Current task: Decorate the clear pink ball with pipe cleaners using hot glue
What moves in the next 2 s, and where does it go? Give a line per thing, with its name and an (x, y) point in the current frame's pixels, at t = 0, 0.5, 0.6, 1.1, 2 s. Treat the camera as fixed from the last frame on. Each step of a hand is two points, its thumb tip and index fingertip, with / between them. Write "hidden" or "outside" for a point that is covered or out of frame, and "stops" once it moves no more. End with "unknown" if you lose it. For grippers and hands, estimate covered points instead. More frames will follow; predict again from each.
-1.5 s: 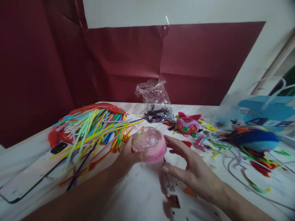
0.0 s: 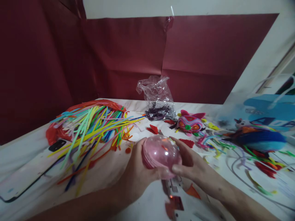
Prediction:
clear pink ball: (161, 157) (165, 164) (165, 163) (163, 163) (146, 145)
left hand: (167, 168)/(150, 139) (167, 173)/(161, 143) (165, 170)/(162, 143) (171, 177)/(159, 144) (145, 141)/(145, 136)
right hand: (175, 162)/(167, 136) (181, 166)/(164, 140) (181, 159)/(165, 139) (172, 160)/(169, 138) (193, 141)/(191, 146)

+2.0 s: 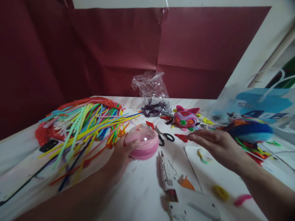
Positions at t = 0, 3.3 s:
yellow pipe-cleaner eye decoration with green pom-pom: (203, 156) (186, 133)
right hand: (187, 136)/(186, 141) (185, 143)/(184, 128)

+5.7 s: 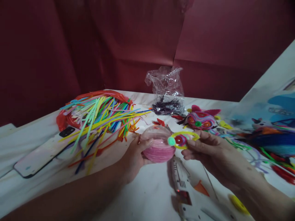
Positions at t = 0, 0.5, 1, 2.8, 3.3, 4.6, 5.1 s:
clear pink ball: (158, 145) (159, 146) (161, 147) (163, 151) (164, 149) (162, 151) (162, 150)
yellow pipe-cleaner eye decoration with green pom-pom: (182, 140) (180, 136) (179, 143) (180, 151) (181, 146) (175, 144) (172, 142)
left hand: (156, 138)/(161, 134) (157, 142)/(157, 131) (159, 147)/(151, 129) (155, 156)/(154, 129) (161, 162)/(154, 128) (160, 154)/(156, 133) (163, 150)/(160, 137)
right hand: (185, 140)/(192, 142) (183, 137)/(189, 137) (180, 143)/(179, 131) (194, 156)/(178, 139) (192, 150)/(179, 133) (183, 149)/(171, 138) (177, 146)/(167, 136)

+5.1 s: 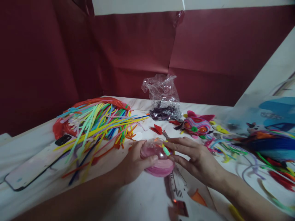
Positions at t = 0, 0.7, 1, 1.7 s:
left hand: (159, 157)/(156, 144) (166, 143)/(159, 140) (162, 150)/(159, 140) (164, 148)/(158, 141)

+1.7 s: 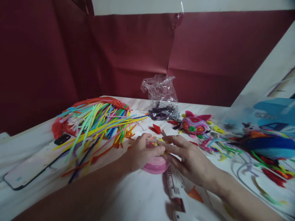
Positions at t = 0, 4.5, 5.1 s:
clear pink ball: (156, 157) (144, 142) (142, 145)
yellow pipe-cleaner eye decoration with green pom-pom: (161, 144) (158, 141) (152, 142)
left hand: (162, 147)/(156, 140) (149, 143)/(136, 134) (148, 149)/(141, 133)
right hand: (167, 153)/(155, 145) (158, 144)/(150, 132) (151, 139)/(152, 139)

